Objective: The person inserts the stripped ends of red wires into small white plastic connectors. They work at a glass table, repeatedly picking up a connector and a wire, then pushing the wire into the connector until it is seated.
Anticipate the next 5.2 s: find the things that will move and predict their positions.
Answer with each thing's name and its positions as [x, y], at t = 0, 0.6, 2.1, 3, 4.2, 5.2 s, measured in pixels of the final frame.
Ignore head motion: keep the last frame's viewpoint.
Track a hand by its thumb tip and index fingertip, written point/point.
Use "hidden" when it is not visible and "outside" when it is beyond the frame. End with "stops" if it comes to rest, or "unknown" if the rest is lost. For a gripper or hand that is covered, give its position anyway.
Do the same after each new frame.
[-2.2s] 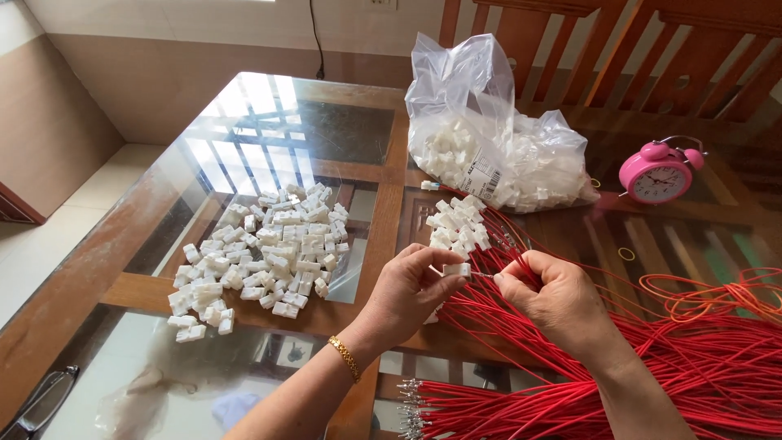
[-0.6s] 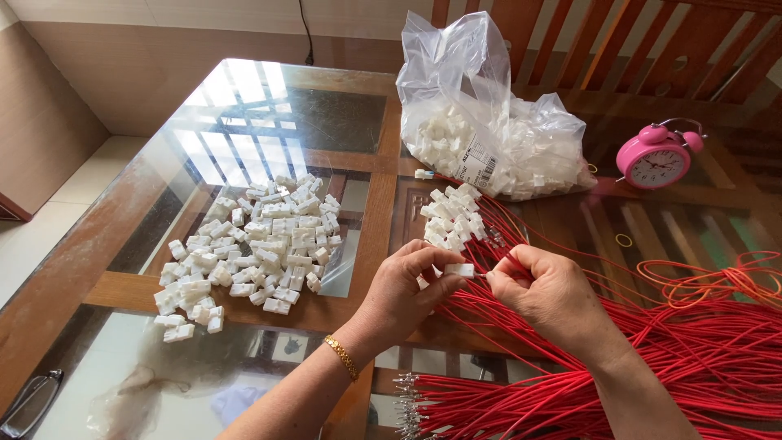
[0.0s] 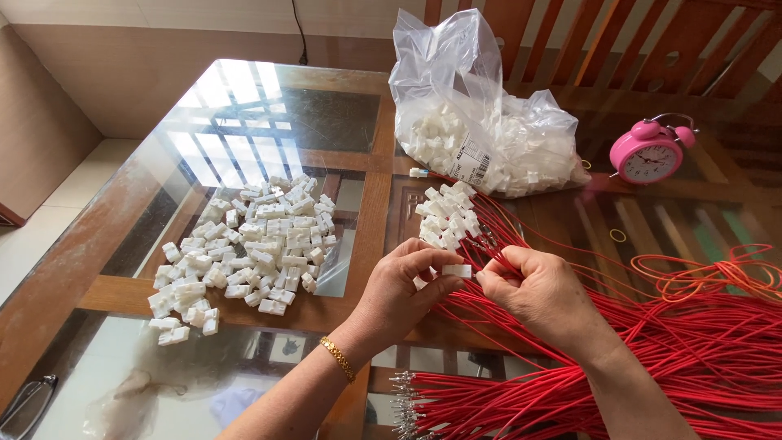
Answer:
white plastic connector: [456, 270] [458, 271] [458, 271] [452, 267] [407, 268] hidden
small bunch of red wires: [503, 262] [503, 263] [505, 261] [497, 261] [483, 259] [491, 255]
left hand: [459, 278]/[458, 261] [460, 278]/[462, 260] [463, 278]/[466, 261] [459, 275]/[461, 256] [442, 252]/[440, 251] [325, 258]/[324, 246]
right hand: [482, 290]/[485, 295] [484, 289]/[483, 296] [484, 286]/[485, 291] [484, 278]/[480, 283] [470, 270]/[465, 262] [477, 265]/[473, 265]

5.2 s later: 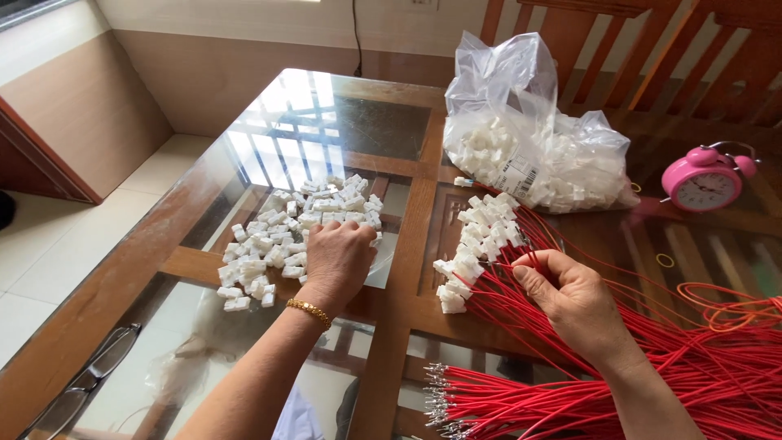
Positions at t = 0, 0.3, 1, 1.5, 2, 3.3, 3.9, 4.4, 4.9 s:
white plastic connector: hidden [440, 246] [505, 272] [480, 252] [477, 256] [488, 260] [493, 265] [495, 267] [484, 260]
small bunch of red wires: [533, 260] [547, 256] [543, 259] [546, 256] [557, 260] [558, 262] [549, 265] [546, 268] [535, 257]
left hand: [371, 251]/[371, 240] [437, 239]/[448, 230] [500, 274]/[512, 255] [476, 243]/[479, 237] [473, 238]/[471, 244] [491, 264]/[481, 238] [497, 270]/[487, 243] [502, 274]/[492, 251] [495, 272]/[484, 249]
right hand: [519, 269]/[515, 269] [527, 262]/[524, 263] [519, 263]/[516, 265] [526, 266]/[525, 275] [529, 269]/[533, 284] [532, 280]/[529, 283] [527, 284]/[526, 289] [521, 288]/[519, 291] [522, 260]/[510, 265]

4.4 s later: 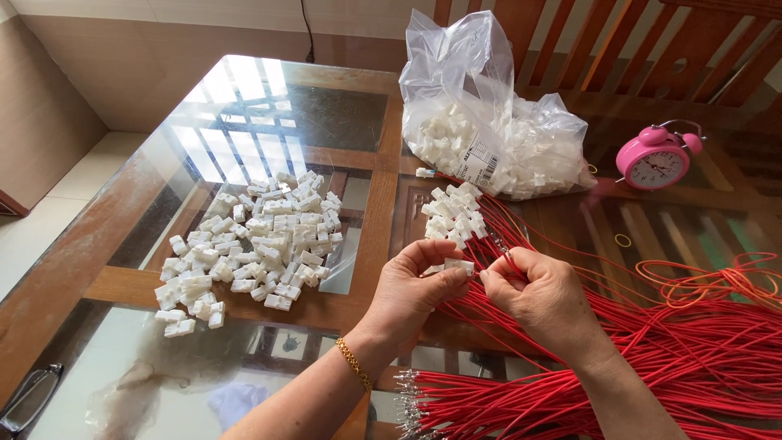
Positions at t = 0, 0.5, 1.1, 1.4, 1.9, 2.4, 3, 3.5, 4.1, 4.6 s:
white plastic connector: hidden hidden hidden hidden hidden hidden hidden [438, 252] [460, 263] [460, 263]
small bunch of red wires: [511, 263] [499, 253] [480, 265] [479, 259] [480, 265] [493, 258] [508, 252] [514, 251] [527, 253] [525, 253]
left hand: [467, 274]/[456, 248] [460, 271]/[448, 247] [459, 254]/[465, 232] [453, 251]/[451, 249] [454, 256]/[450, 265] [341, 243]/[335, 238] [420, 230]/[411, 231] [437, 248]/[441, 233] [458, 269]/[464, 254] [453, 267]/[463, 249]
right hand: [487, 286]/[485, 289] [486, 258]/[475, 262] [473, 278]/[469, 278] [484, 270]/[476, 274] [480, 276]/[478, 271] [485, 265]/[483, 276] [491, 263]/[491, 276] [494, 262]/[495, 276] [502, 263]/[499, 274] [504, 266]/[500, 279]

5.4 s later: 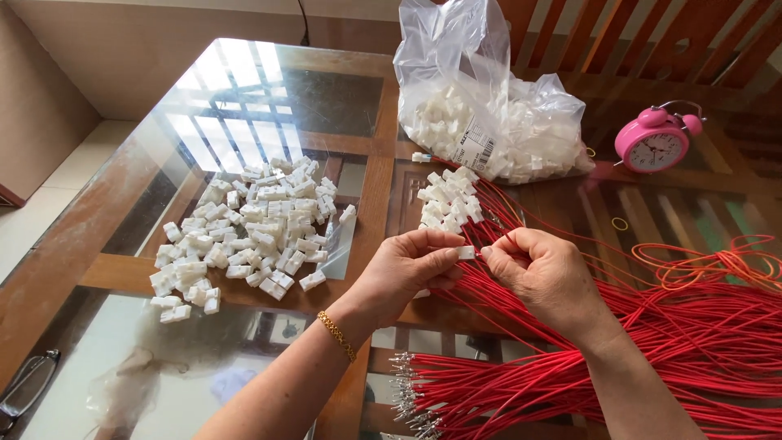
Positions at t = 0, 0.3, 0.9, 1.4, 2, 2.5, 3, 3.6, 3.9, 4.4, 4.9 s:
white plastic connector: [347, 214] [347, 214] [347, 214] [347, 214] [347, 214] hidden hidden [437, 227] [443, 229] [452, 234] [460, 239]
small bunch of red wires: [507, 242] [505, 241] [506, 242] [506, 241] [504, 241] [539, 215] [493, 247] stops
left hand: [454, 255]/[460, 244] [454, 254]/[460, 242] [455, 255]/[462, 243] [454, 251]/[461, 239] [458, 252]/[463, 240] [377, 211]/[380, 197] [363, 231]/[377, 215] [427, 219]/[434, 212] [430, 224]/[437, 215] [439, 227]/[443, 221] [447, 232]/[449, 225]
right hand: [488, 260]/[488, 269] [490, 260]/[489, 268] [488, 260]/[490, 268] [488, 260]/[491, 266] [484, 249]/[482, 256] [525, 224]/[532, 215] [481, 254]/[484, 250] [495, 246]/[489, 251] [498, 243]/[490, 253] [497, 250]/[491, 257] [494, 254]/[489, 262]

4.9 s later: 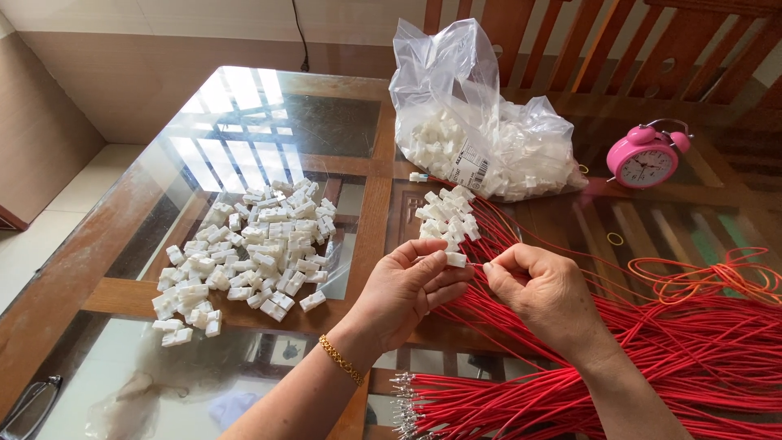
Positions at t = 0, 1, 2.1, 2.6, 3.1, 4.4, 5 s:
white plastic connector: hidden hidden hidden [317, 281] hidden hidden [445, 266]
small bunch of red wires: hidden hidden [490, 391] [498, 374] [496, 301] [488, 312] [508, 254]
left hand: [443, 252]/[445, 244] [449, 259]/[452, 251] [318, 311]/[318, 307] [309, 323]/[321, 320] [412, 292]/[429, 270] [471, 329]/[468, 308] [450, 282]/[445, 246]
right hand: [490, 272]/[485, 280] [478, 277]/[477, 286] outside/[479, 387] [515, 378]/[512, 380] [487, 312]/[482, 302] [454, 330]/[453, 333] [488, 271]/[493, 278]

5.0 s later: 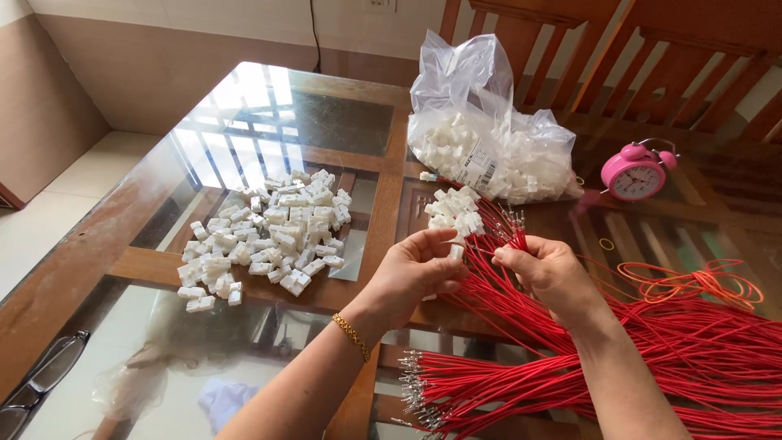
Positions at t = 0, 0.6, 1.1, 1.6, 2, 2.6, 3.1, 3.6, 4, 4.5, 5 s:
white plastic connector: [456, 251] [459, 260] [460, 263] [462, 267] [466, 268] [467, 273] [468, 271] [467, 269] [470, 268] hidden hidden
small bunch of red wires: [514, 241] [518, 253] [514, 258] [513, 260] [512, 260] [507, 263] [508, 262] [504, 260] [502, 261] [509, 246] [497, 255]
left hand: [460, 264]/[455, 233] [467, 272]/[462, 250] [466, 276]/[468, 252] [463, 273]/[469, 254] [461, 269]/[470, 253] [460, 272]/[468, 259] [461, 271]/[469, 258] [462, 268]/[471, 255] [464, 268]/[472, 254] [447, 248]/[448, 228] [460, 257]/[464, 253]
right hand: [495, 255]/[499, 262] [503, 276]/[509, 286] [499, 279]/[506, 292] [496, 277]/[500, 290] [492, 277]/[501, 291] [491, 281]/[498, 292] [488, 280]/[493, 289] [485, 278]/[487, 281] [483, 274]/[484, 280] [493, 254]/[487, 268] [477, 263]/[476, 280]

